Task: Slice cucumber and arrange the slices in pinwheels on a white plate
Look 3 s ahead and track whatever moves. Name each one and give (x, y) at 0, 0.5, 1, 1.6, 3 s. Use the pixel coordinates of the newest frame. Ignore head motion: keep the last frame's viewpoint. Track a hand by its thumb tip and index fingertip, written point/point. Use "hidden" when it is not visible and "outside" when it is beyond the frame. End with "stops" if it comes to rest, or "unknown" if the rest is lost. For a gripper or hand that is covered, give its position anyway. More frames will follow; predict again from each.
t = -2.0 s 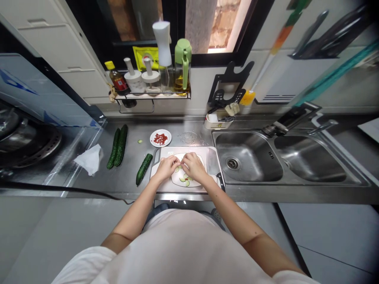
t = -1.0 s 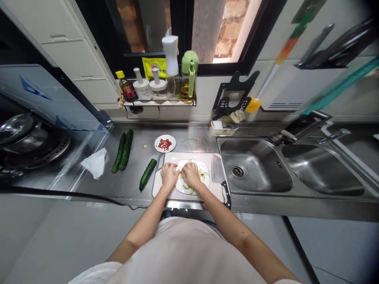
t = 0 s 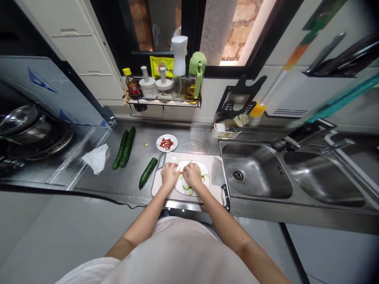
left hand: (179, 171)/(178, 165) (179, 171)/(178, 166) (178, 171)/(177, 165) (169, 175)/(167, 171) (177, 188)/(172, 176)
right hand: (184, 171)/(183, 171) (183, 170)/(183, 172) (186, 167)/(186, 169) (216, 179)/(215, 177) (210, 187)/(212, 181)

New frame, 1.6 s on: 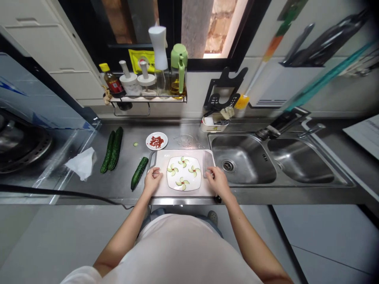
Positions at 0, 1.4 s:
left hand: (161, 173)/(159, 169) (169, 185)/(164, 173)
right hand: (207, 172)/(206, 169) (201, 180)/(203, 174)

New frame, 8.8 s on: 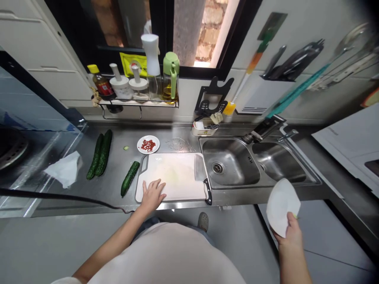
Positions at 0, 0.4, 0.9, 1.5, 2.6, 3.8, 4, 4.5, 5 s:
white square plate: (282, 207) (250, 178) (215, 158) (186, 144) (179, 142) stops
left hand: (164, 193)/(166, 184) (164, 193)/(166, 184) (166, 186)/(167, 181) (172, 179)/(172, 178) (171, 179)/(172, 178) (171, 180)/(172, 178) (171, 180)/(172, 178) (172, 179)/(172, 178) (150, 171)/(148, 168)
right hand: (285, 213)/(283, 208) (261, 178)/(245, 176) (218, 159)/(216, 157) (192, 142)/(192, 143) (185, 140)/(185, 141) (183, 144)/(188, 145) (183, 144)/(190, 145) (190, 146)/(192, 147) (201, 171)/(204, 172)

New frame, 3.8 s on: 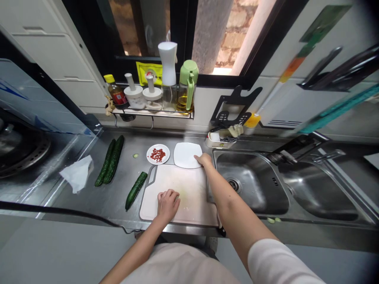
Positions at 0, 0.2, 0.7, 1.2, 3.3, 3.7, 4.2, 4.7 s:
partly cut cucumber: (136, 190) (136, 190) (136, 190) (136, 190) (136, 186) (139, 186) (166, 195) (168, 195)
cleaver with black handle: (211, 196) (211, 196) (211, 196) (214, 196) (276, 215) (266, 206) (222, 196) (203, 197)
left hand: (178, 198)/(179, 196) (178, 198)/(179, 196) (179, 197)/(179, 197) (156, 186)/(155, 181) (140, 186)/(135, 179) (144, 187)/(141, 178) (169, 198)/(171, 187) (172, 199)/(174, 189)
right hand: (194, 156)/(200, 158) (194, 156)/(202, 157) (202, 160)/(204, 161) (213, 192)/(217, 193) (267, 210)/(275, 217) (263, 199)/(271, 210) (217, 195)/(220, 194) (200, 197)/(203, 197)

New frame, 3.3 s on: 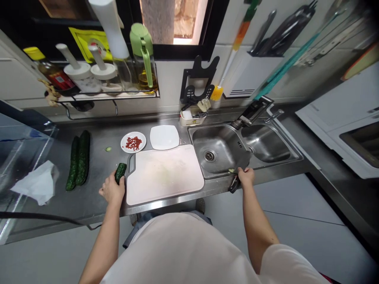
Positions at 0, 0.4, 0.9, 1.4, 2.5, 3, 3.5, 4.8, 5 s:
partly cut cucumber: (117, 177) (121, 177) (150, 177) (152, 177) stops
cleaver with black handle: (241, 167) (233, 163) (198, 164) (183, 170) (177, 170) (174, 169) (171, 168) (172, 176) (171, 175)
left hand: (122, 176)/(115, 172) (126, 175)/(120, 169) (153, 179)/(153, 169) (156, 179)/(157, 170) (163, 178)/(163, 170) (162, 173)/(164, 166) (161, 175)/(167, 169) stops
right hand: (235, 166)/(240, 169) (230, 158)/(237, 165) (195, 164)/(197, 163) (181, 170)/(184, 170) (178, 172)/(177, 169) (177, 172)/(177, 170) (175, 174)/(174, 171) (180, 188)/(176, 184) (180, 189)/(176, 184)

